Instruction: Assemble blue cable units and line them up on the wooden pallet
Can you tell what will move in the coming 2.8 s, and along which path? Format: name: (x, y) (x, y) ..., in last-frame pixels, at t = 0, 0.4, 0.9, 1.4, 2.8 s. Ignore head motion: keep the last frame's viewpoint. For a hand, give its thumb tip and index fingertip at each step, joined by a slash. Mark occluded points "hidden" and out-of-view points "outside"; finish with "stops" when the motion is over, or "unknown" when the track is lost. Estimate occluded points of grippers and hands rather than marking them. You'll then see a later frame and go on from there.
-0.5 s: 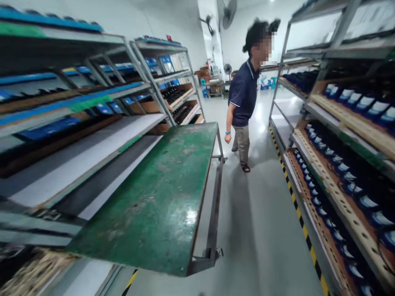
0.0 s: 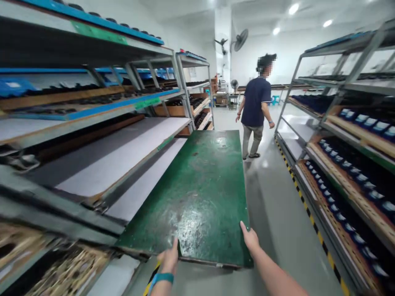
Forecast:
green-topped metal cart: (199, 187) (206, 181) (239, 176) (246, 153) (246, 121)
right hand: (239, 221)/(240, 229) (253, 214)/(257, 222) (285, 194)/(293, 200) (242, 197)/(249, 191) (273, 156)/(281, 161)

